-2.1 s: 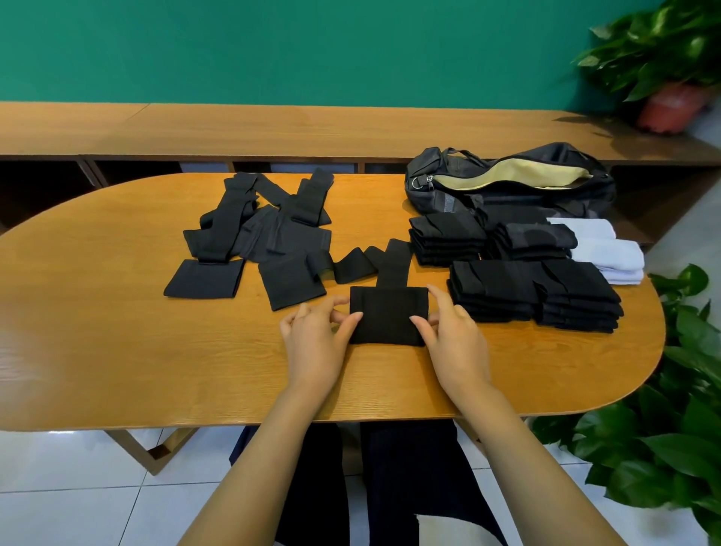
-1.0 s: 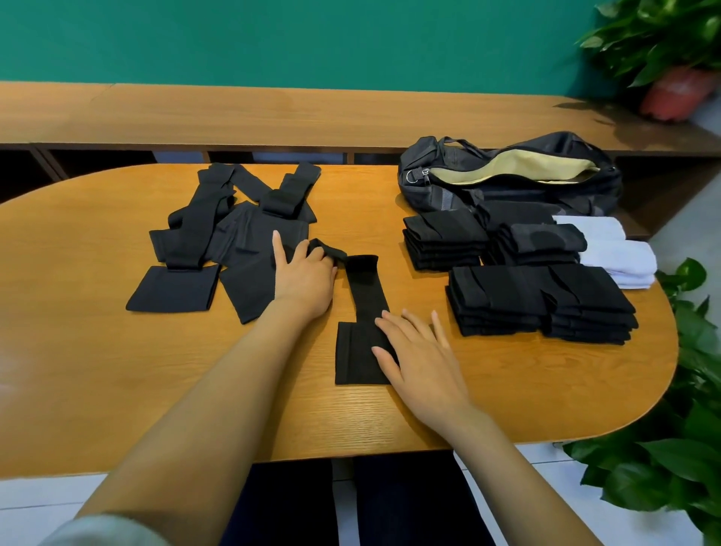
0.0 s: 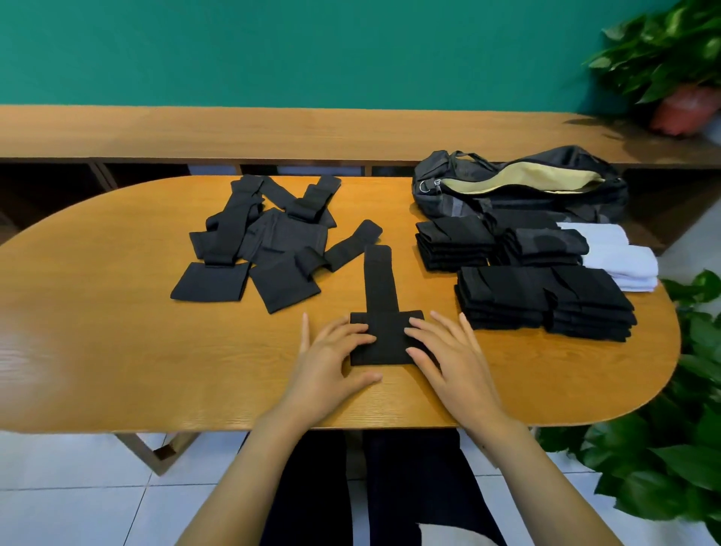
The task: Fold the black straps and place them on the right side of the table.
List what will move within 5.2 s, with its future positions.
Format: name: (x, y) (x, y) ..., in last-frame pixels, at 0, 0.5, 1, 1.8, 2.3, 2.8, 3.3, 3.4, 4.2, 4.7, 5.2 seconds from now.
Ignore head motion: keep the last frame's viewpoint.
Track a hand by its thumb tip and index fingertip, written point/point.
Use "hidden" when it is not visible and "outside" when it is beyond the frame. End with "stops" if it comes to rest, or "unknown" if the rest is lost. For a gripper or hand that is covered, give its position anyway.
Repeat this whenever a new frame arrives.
black wrist strap: (384, 322) (382, 333) (386, 347) (389, 336) (383, 334) (384, 342) (385, 343) (385, 344) (381, 346) (383, 339) (384, 333)
left hand: (384, 368)/(378, 330) (363, 349)/(368, 342) (389, 383)/(381, 341) (374, 351)/(363, 357) (357, 342)/(349, 328) (364, 344)/(341, 314) (364, 346)/(343, 314) (365, 348)/(346, 315) (375, 358)/(372, 345) (367, 348)/(361, 344) (357, 339)/(326, 305)
right hand: (410, 344)/(405, 325) (393, 375)/(394, 340) (411, 353)/(402, 347) (413, 345)/(420, 336) (424, 344)/(426, 329) (421, 340)/(425, 319) (408, 320)/(409, 286) (405, 324)/(412, 287) (391, 363)/(394, 340) (403, 349)/(408, 331) (403, 341)/(410, 312)

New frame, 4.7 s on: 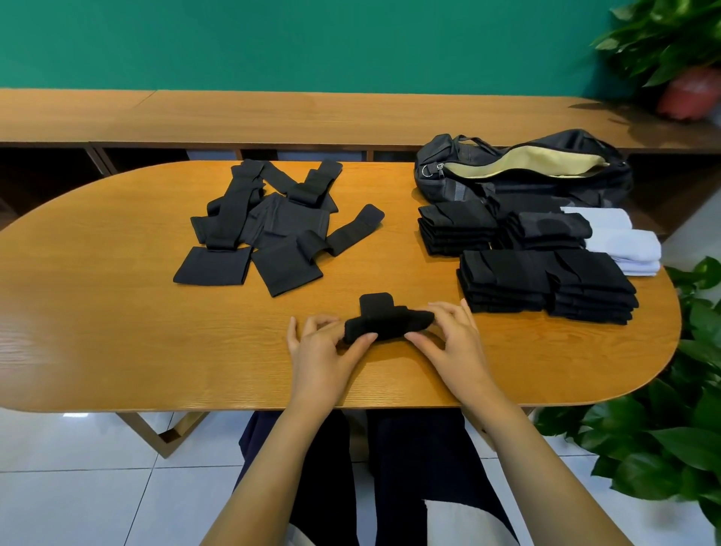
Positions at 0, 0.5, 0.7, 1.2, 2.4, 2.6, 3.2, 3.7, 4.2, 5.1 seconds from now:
black wrist strap: (386, 321) (387, 315) (387, 307) (425, 288) stops
black wrist strap: (300, 256) (300, 256) (300, 256) (300, 256) (354, 315) (352, 315) (352, 325) (344, 329) (344, 316) (343, 324)
left hand: (370, 330)/(363, 326) (360, 321)/(329, 288) (345, 316)/(326, 290) (340, 317)/(328, 294) (347, 359)/(342, 328) (344, 349)/(341, 338) (351, 359)/(342, 342) (341, 349)/(331, 345) (324, 339)/(314, 350) (348, 364)/(341, 330)
right hand: (406, 331)/(410, 313) (405, 323)/(413, 295) (377, 331)/(380, 320) (404, 313)/(427, 302) (395, 322)/(387, 311) (366, 346)/(365, 324) (377, 331)/(373, 325) (365, 342)/(370, 336) (375, 336)/(383, 327) (380, 328)/(373, 320)

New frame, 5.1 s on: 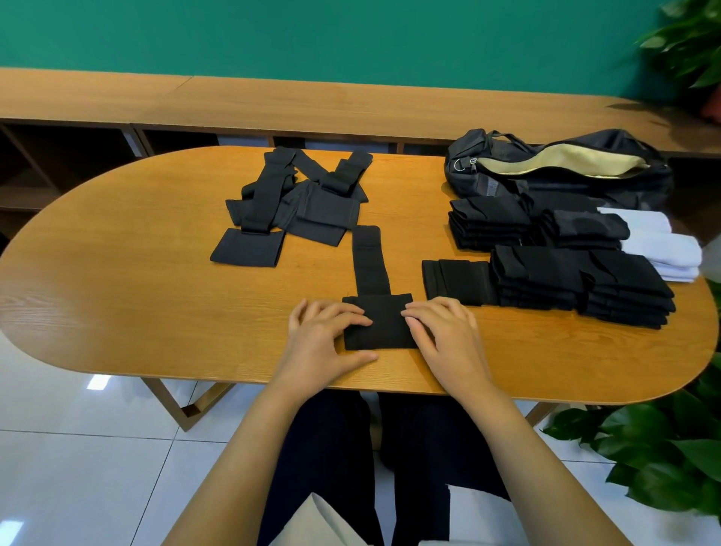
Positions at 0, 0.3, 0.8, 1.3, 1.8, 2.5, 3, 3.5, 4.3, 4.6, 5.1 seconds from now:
left hand: (378, 348)/(372, 315) (367, 328)/(369, 315) (378, 343)/(371, 316) (373, 337)/(369, 324) (361, 324)/(353, 333) (352, 315)/(334, 277) (370, 335)/(359, 294) (366, 326)/(362, 318) (371, 331)/(367, 319) (359, 327)/(357, 321) (367, 323)/(343, 279)
right hand: (411, 316)/(402, 308) (390, 335)/(392, 313) (401, 326)/(393, 322) (393, 333)/(397, 323) (402, 326)/(408, 321) (407, 320)/(417, 324) (401, 322)/(398, 310) (385, 342)/(390, 301) (393, 333)/(397, 315) (403, 325)/(410, 309) (408, 311)/(424, 277)

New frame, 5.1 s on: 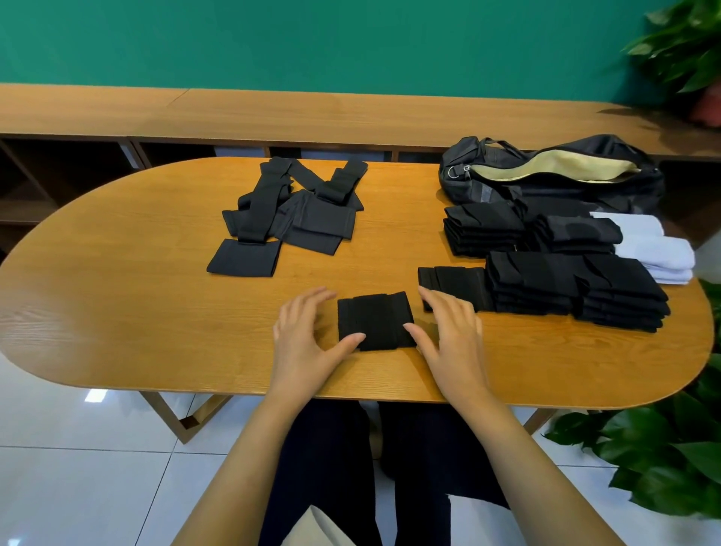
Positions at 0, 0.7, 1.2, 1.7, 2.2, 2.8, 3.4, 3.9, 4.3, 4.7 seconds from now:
black wrist strap: (375, 321) (357, 302) (446, 279) stops
black wrist strap: (324, 216) (324, 216) (324, 216) (324, 216) (324, 216) (365, 218) (353, 255) (359, 269) stops
left hand: (364, 331)/(339, 288) (343, 322)/(337, 299) (345, 319)/(328, 290) (334, 313)/(327, 290) (308, 245)/(296, 230) (312, 244)/(308, 224) (276, 248)/(271, 245) (332, 178)/(334, 167) (332, 170)/(335, 178) (315, 182)/(295, 161)
right hand: (404, 319)/(420, 285) (363, 345)/(369, 325) (436, 321)/(460, 308) (422, 301)/(435, 285) (331, 250)/(339, 238) (343, 255)/(368, 240) (343, 270)/(361, 286) (357, 199)/(363, 184) (366, 194)/(358, 200) (380, 167)/(369, 159)

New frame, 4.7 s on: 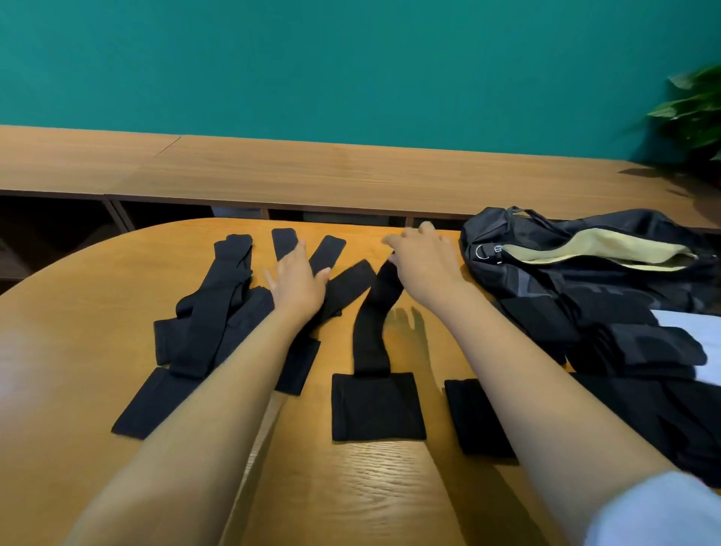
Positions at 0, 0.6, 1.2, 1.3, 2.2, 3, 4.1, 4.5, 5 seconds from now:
black wrist strap: (375, 376) (372, 397) (373, 493) (375, 493) (376, 498) (379, 495) (380, 484) (381, 495) (386, 512)
left hand: (324, 266)/(300, 239) (362, 418)/(347, 378) outside/(364, 486) outside/(364, 487) outside/(365, 505) (345, 516)/(342, 497) (363, 543)/(361, 488) (354, 545)/(360, 496) outside/(373, 489)
right hand: (403, 257)/(389, 244) (384, 411)/(380, 373) outside/(388, 503) outside/(388, 503) outside/(393, 504) (423, 510)/(421, 490) (414, 508)/(404, 476) outside/(395, 489) (413, 544)/(399, 514)

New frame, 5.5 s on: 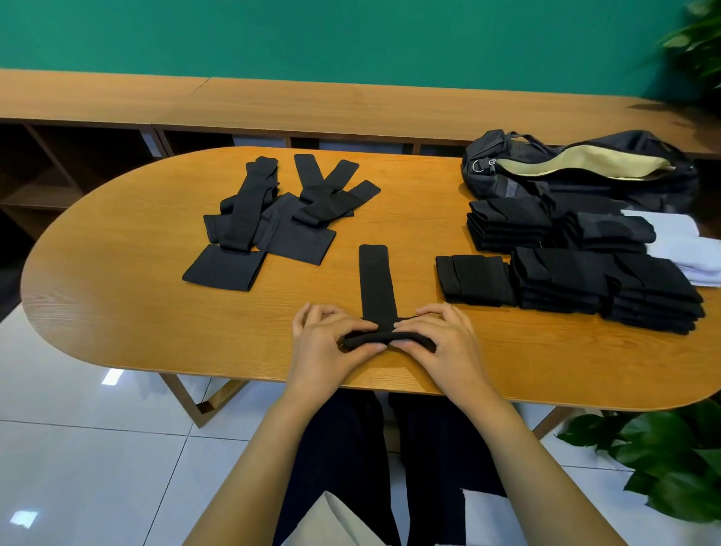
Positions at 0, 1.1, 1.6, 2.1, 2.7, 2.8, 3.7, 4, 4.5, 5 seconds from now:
black wrist strap: (382, 326) (381, 306) (382, 312) (382, 312) (382, 319) (383, 322) (384, 323) (388, 316) (384, 313) (379, 299)
left hand: (385, 340)/(375, 322) (365, 320)/(358, 318) (361, 319)/(340, 287) (373, 336)/(369, 306) (384, 338)/(377, 323) (388, 345)/(377, 317) (371, 330)/(368, 322) (373, 326)/(354, 294) (373, 332)/(359, 295) (359, 317)/(359, 310)
right hand: (393, 337)/(392, 324) (407, 322)/(418, 329) (409, 323)/(423, 292) (410, 318)/(401, 302) (393, 339)/(389, 322) (396, 337)/(391, 321) (398, 333)/(400, 320) (403, 322)/(412, 297) (401, 323)/(398, 312) (383, 338)/(379, 334)

